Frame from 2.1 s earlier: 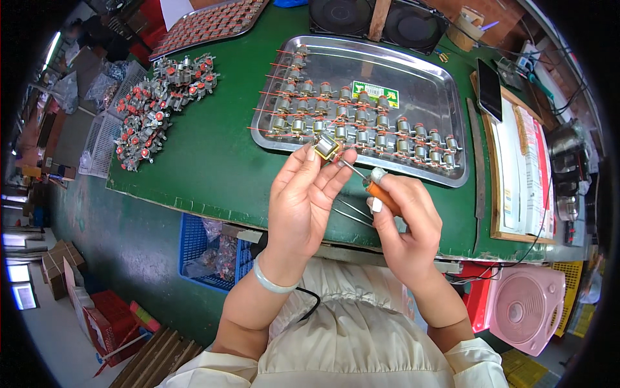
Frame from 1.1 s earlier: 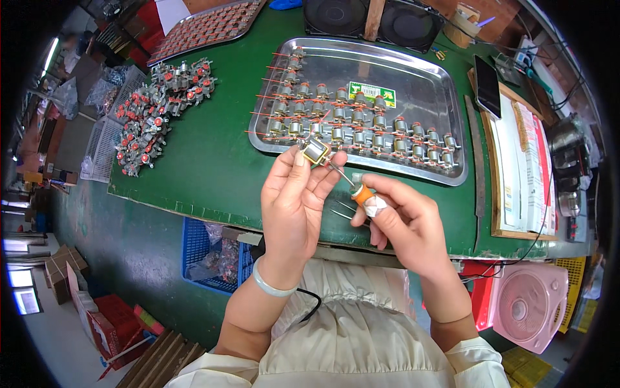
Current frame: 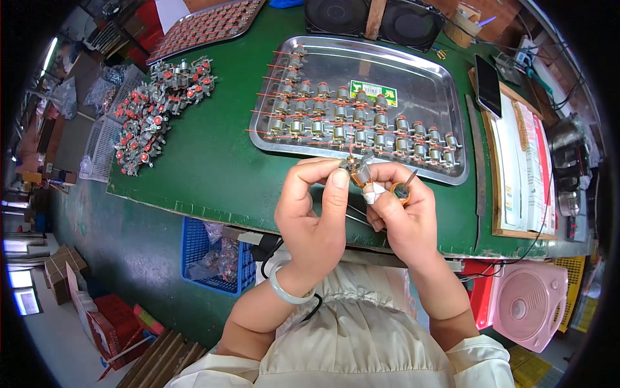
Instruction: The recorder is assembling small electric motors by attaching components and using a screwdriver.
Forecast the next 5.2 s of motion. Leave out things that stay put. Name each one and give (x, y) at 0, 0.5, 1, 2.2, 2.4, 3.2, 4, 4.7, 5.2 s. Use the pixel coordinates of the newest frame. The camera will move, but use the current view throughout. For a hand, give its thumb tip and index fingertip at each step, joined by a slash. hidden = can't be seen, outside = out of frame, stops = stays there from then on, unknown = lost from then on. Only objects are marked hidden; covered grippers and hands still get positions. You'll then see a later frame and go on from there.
small motor with brass frame and red wire: (359, 172) (354, 173) (327, 156) (343, 160) (338, 161) (321, 151) (395, 120) (408, 110) hidden
orange-handled screwdriver: (402, 190) (402, 188) (386, 221) (421, 218) (412, 223) (380, 230) (417, 139) (419, 112) (420, 94)
metal tweezers: (356, 214) (356, 214) (359, 204) (371, 195) (366, 190) (350, 201) (368, 213) stops
left hand: (341, 176)/(337, 167) (332, 176)/(334, 166) (309, 161)/(314, 151) (346, 184)/(332, 162) (344, 180)/(330, 170) (330, 173)/(307, 155) (359, 183)/(311, 125) (182, 140)/(174, 123) (149, 94)/(138, 84)
right hand: (364, 194)/(365, 179) (368, 190)/(364, 183) (375, 221)/(376, 197) (380, 218)/(376, 200) (377, 215)/(377, 193) (368, 218)/(370, 201) (416, 137)/(413, 122) (418, 117)/(412, 104) (416, 104)/(413, 77)

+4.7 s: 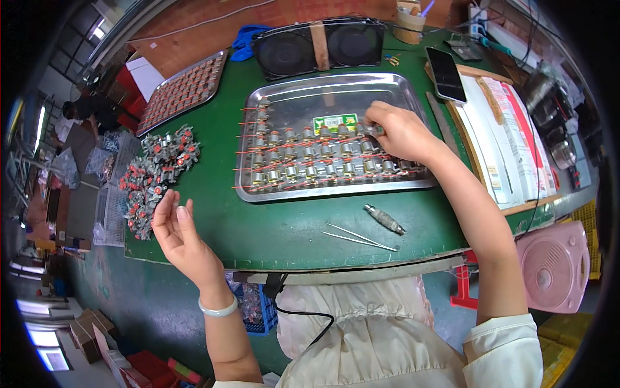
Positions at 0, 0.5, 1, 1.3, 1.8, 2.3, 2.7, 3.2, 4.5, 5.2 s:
orange-handled screwdriver: (375, 131) (371, 113) (218, 116) (209, 124) (209, 163) (242, 255) (353, 255) (377, 240) (162, 137) (172, 174)
pile of small motors with red caps: (155, 175) (155, 174) (178, 164) (177, 167) (170, 189) (173, 189) (168, 190) (169, 189) (178, 191) (169, 195)
left hand: (179, 208)/(169, 195) (144, 169)/(133, 161) (164, 127)/(156, 128) (166, 133)/(168, 131) (170, 161)/(174, 138) (192, 173)/(184, 134) (183, 173)/(177, 139) (157, 159)/(146, 142) (152, 144)/(158, 155) (148, 166)/(148, 171)
right hand: (382, 132)/(373, 122) (371, 123)/(361, 99) (230, 116)/(225, 110) (210, 126)/(210, 122) (213, 163)/(213, 161) (256, 255)/(252, 244) (364, 264)/(359, 251) (390, 245)/(379, 229) (156, 157)/(167, 150) (157, 184)/(159, 167)

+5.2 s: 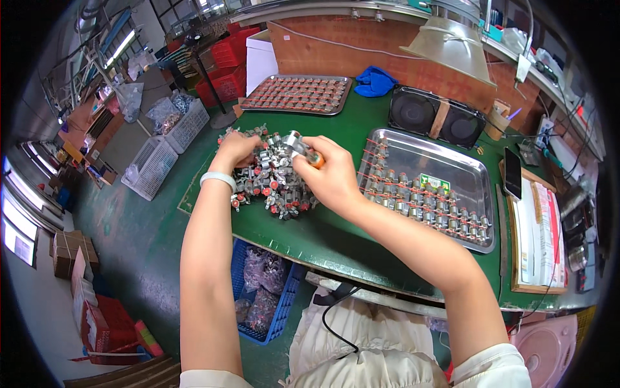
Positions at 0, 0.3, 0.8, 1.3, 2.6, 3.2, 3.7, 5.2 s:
orange-handled screwdriver: (315, 158) (389, 246) (440, 283) (411, 278) (416, 268) (457, 269) (453, 275) (457, 278)
pile of small motors with red caps: (269, 175) (257, 164) stops
chain of small motors: (294, 145) (340, 230) (320, 232) (323, 237) (328, 236) stops
small silver motor: hidden hidden (388, 266) (389, 263) (408, 260) (428, 262) (431, 257) (439, 246)
left hand: (260, 139)/(254, 143) (325, 214)/(327, 190) (379, 272)/(387, 255) (379, 272)/(386, 251) (389, 273)/(396, 246) (421, 276)/(424, 256) (426, 271)/(426, 254) (432, 245)/(433, 239)
right hand: (298, 159)/(302, 146) (363, 245)/(364, 222) (430, 283)/(430, 262) (405, 277)/(411, 252) (406, 273)/(418, 258) (436, 272)/(439, 254) (438, 269)/(443, 250) (454, 279)/(463, 266)

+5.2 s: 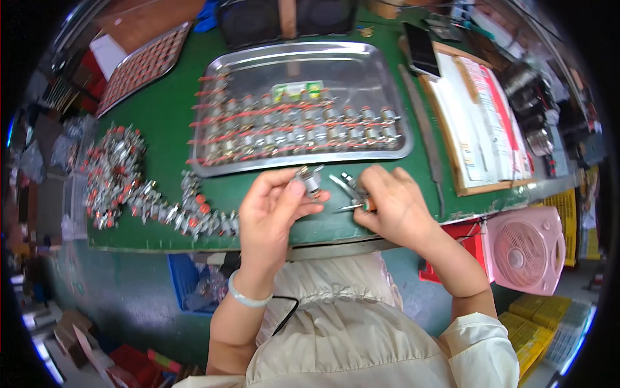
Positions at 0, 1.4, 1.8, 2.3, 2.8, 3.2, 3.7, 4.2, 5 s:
orange-handled screwdriver: (366, 205) (388, 230) (370, 231) (450, 161) (491, 116) (487, 111) (478, 100) (475, 96) (473, 94)
metal tweezers: (343, 186) (343, 186) (353, 201) (430, 144) (481, 106) (478, 105) hidden hidden hidden
small silver motor: (310, 180) (310, 199) stops
left hand: (294, 184)/(299, 174) (298, 199)/(299, 189) stops
right hand: (364, 207)/(369, 188) (384, 236)/(395, 226) (369, 235)/(377, 219) (438, 163)/(444, 151) (486, 123)/(490, 121) (482, 119)/(487, 117) (475, 105)/(480, 105) (469, 98)/(477, 100) (470, 97)/(476, 99)

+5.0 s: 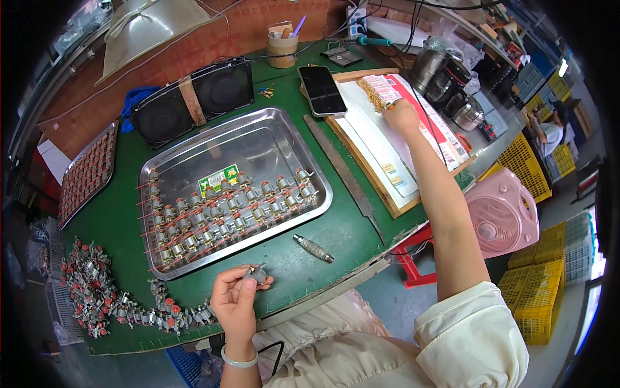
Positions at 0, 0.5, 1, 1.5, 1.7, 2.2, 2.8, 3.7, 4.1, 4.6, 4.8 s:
orange-handled screwdriver: (389, 107) (390, 107) (389, 106) (392, 109) (397, 110) (394, 103) (287, 223) (281, 287) (333, 226) (360, 231) (390, 134)
metal tweezers: hidden hidden hidden hidden hidden hidden hidden (253, 287) (288, 247) (324, 236) (339, 241)
small silver motor: (258, 275) (258, 274) (258, 274) (257, 274) (257, 273) (255, 288) (190, 334) (192, 338) (195, 336) (271, 309) (303, 277)
bunch of brass frames with red wires: (378, 102) (378, 103) (377, 101) (380, 103) (384, 101) (373, 99) (237, 226) (232, 291) (232, 286) stops
right hand: (387, 112)/(393, 110) (382, 111)/(393, 112) (381, 110)/(392, 111) (386, 114)/(393, 114) (388, 114)/(395, 114) (385, 108)/(392, 106) (278, 224)/(275, 217) (284, 278)/(281, 273) (333, 235)/(332, 224) (354, 237)/(357, 223) (375, 147)/(375, 138)

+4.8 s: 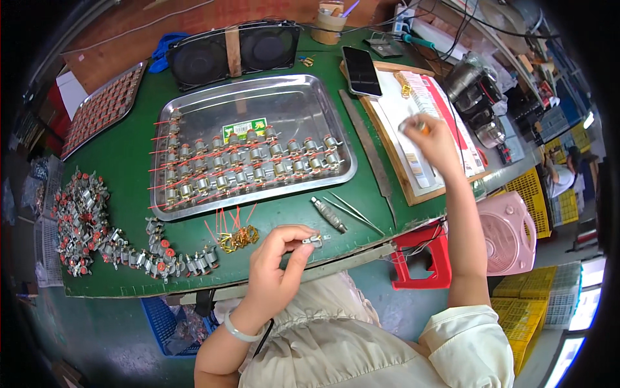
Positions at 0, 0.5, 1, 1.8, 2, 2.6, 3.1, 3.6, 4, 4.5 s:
orange-handled screwdriver: (420, 126) (419, 90) hidden hidden hidden hidden hidden (321, 236) (345, 214) (317, 219)
small silver motor: (315, 241) (313, 232) (313, 234) (313, 233) (310, 233) (315, 262) (284, 282) (250, 252) (261, 248) (278, 244)
bunch of brass frames with red wires: (403, 84) (403, 84) (404, 86) (404, 82) (405, 82) (311, 161) (273, 222) (266, 227) stops
single brass frame with red wire: hidden hidden hidden hidden hidden hidden hidden hidden (311, 218) (283, 242)
left hand: (306, 246)/(305, 236) (311, 237)/(308, 228) (309, 238)/(305, 230) (307, 238)/(305, 229) (307, 239)/(305, 230) (309, 268)/(308, 255) (277, 288)/(275, 275) (234, 254)/(238, 245) (250, 248)/(249, 238) (267, 242)/(266, 231)
right hand: (404, 134)/(405, 127) (420, 96)/(421, 78) (415, 94)/(413, 77) (415, 90)/(415, 88) (420, 90)/(419, 87) (331, 142)/(320, 135) (294, 205)/(277, 199) (322, 224)/(297, 207) (329, 226)/(309, 190) (292, 239)/(283, 209)

